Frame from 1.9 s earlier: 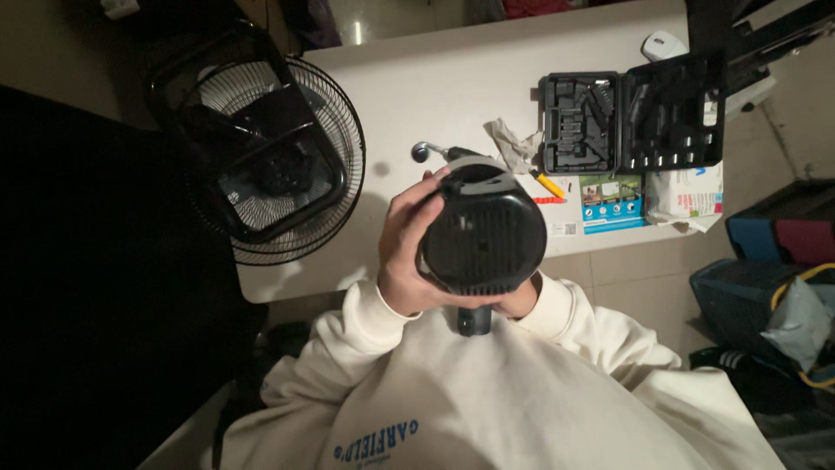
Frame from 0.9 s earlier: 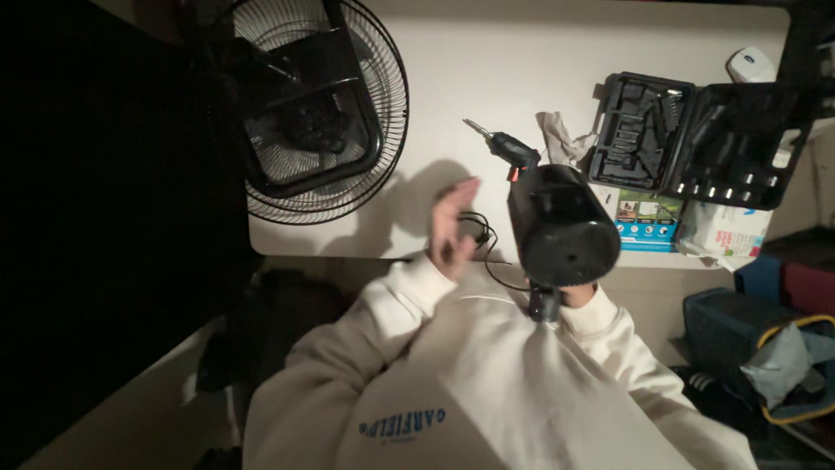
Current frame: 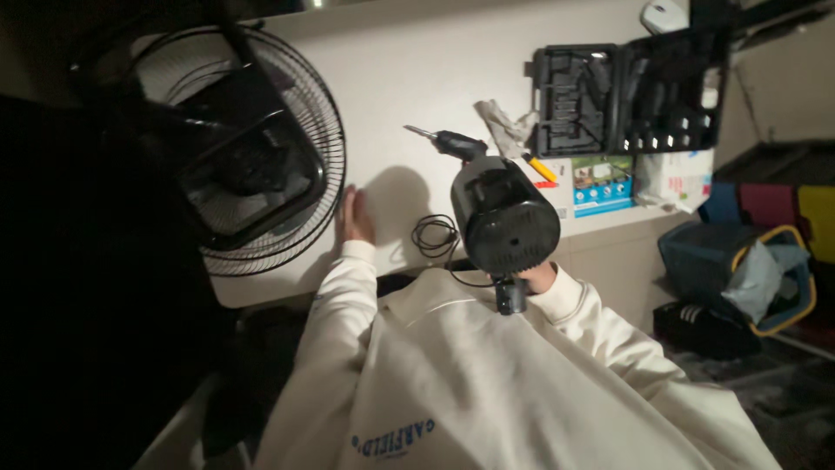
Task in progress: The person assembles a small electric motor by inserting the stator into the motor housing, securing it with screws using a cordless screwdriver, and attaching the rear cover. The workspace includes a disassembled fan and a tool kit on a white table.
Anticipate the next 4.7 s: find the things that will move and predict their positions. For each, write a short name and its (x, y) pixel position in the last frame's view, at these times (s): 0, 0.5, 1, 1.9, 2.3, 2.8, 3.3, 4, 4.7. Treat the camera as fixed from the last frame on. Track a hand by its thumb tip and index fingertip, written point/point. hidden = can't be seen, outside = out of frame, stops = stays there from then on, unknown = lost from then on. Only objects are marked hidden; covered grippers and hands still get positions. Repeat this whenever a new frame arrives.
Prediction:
black fan motor with vented rear cover: (505, 222) (510, 218) (538, 242) (543, 266) (533, 263) (533, 246) (490, 191) (456, 173) (483, 175)
left hand: (367, 198)/(362, 170) (460, 219)/(432, 155) (549, 299)/(539, 227) (558, 322)/(547, 248) (548, 317)/(534, 247) (561, 336)/(531, 243) (481, 259)/(482, 245) (471, 252)/(472, 238) (488, 254)/(488, 247)
right hand: (498, 268)/(495, 220) (500, 272)/(485, 227) (507, 288)/(485, 239) (497, 303)/(482, 261) (492, 300)/(480, 259) (505, 290)/(500, 233) (479, 239)/(482, 205) (492, 223)/(488, 209) (567, 179)/(569, 174)

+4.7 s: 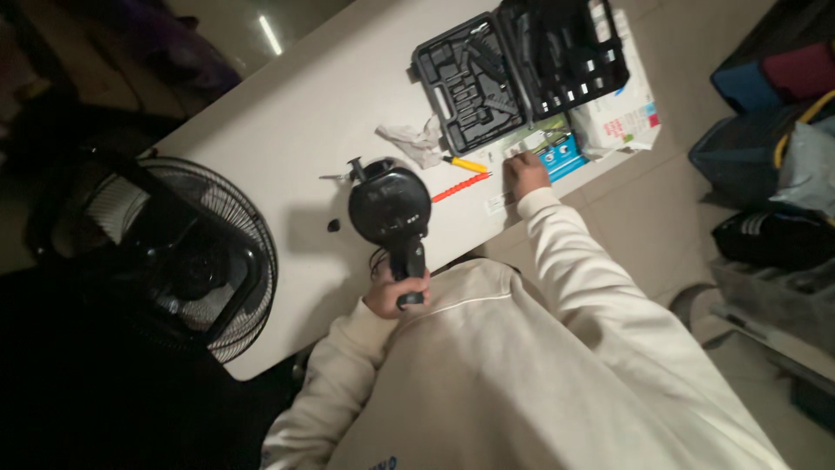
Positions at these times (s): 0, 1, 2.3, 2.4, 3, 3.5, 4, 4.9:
black fan motor with vented rear cover: (390, 211) (405, 228) (402, 234) (402, 233) (402, 234) (403, 237) (401, 237) (372, 239)
black cordless screwdriver: (371, 199) (371, 199) (371, 199) (371, 199) (371, 199) (371, 199) (371, 199) (393, 177)
left hand: (421, 282)/(423, 275) (424, 309)/(418, 269) (417, 314)/(413, 278) (419, 314)/(417, 283) (419, 317)/(418, 286) (421, 321)/(416, 284) (420, 323)/(417, 289) (398, 317)/(395, 284)
right hand: (505, 165)/(506, 160) (440, 251)/(433, 249) (422, 282)/(413, 279) (420, 282)/(411, 278) (419, 283)/(410, 278) (405, 271)/(402, 264) (399, 274)/(394, 266) (413, 199)/(430, 162)

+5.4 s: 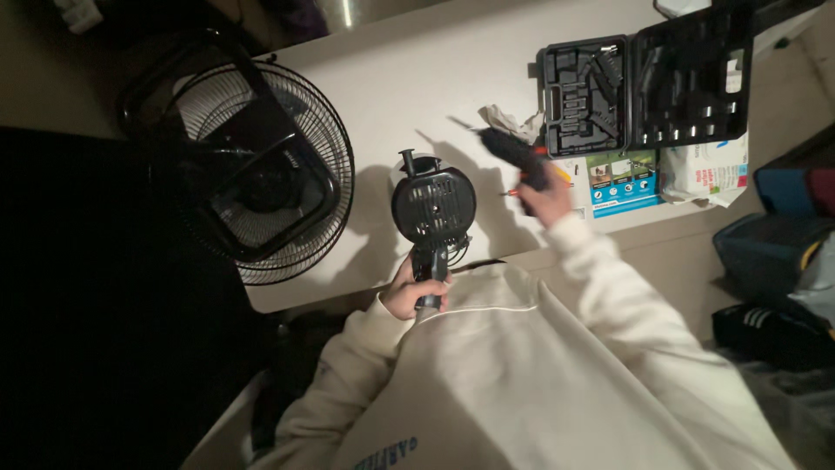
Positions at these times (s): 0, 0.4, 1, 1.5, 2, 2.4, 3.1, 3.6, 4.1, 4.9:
black cordless screwdriver: (519, 157) (601, 200) (581, 249) (564, 255) (590, 253) (558, 256) (546, 254) (530, 260) (519, 277) (524, 272)
right hand: (518, 185)/(524, 167) (603, 229)/(620, 187) (605, 292)/(610, 203) (587, 305)/(589, 209) (617, 298)/(619, 210) (576, 310)/(569, 202) (572, 308)/(551, 191) (564, 311)/(535, 199) (565, 322)/(528, 227) (564, 317)/(536, 218)

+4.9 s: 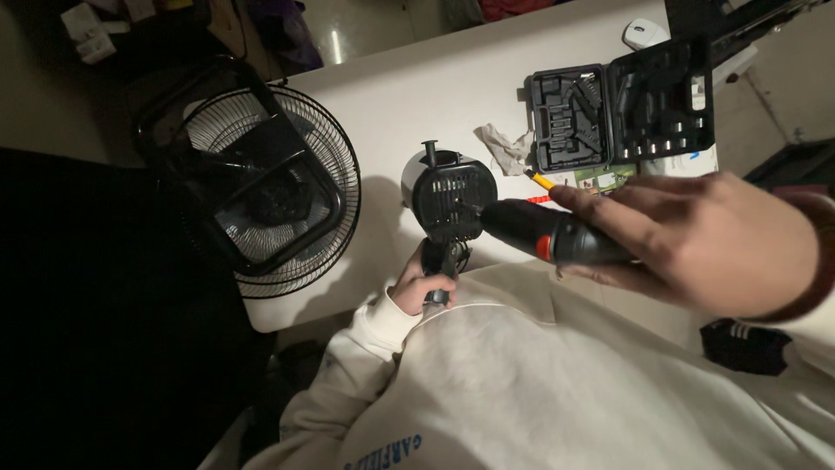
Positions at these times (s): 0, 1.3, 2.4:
black cordless screwdriver: (548, 235) (543, 243) (537, 262)
right hand: (587, 274)/(558, 184) (594, 283)/(570, 201) (619, 292)/(559, 231)

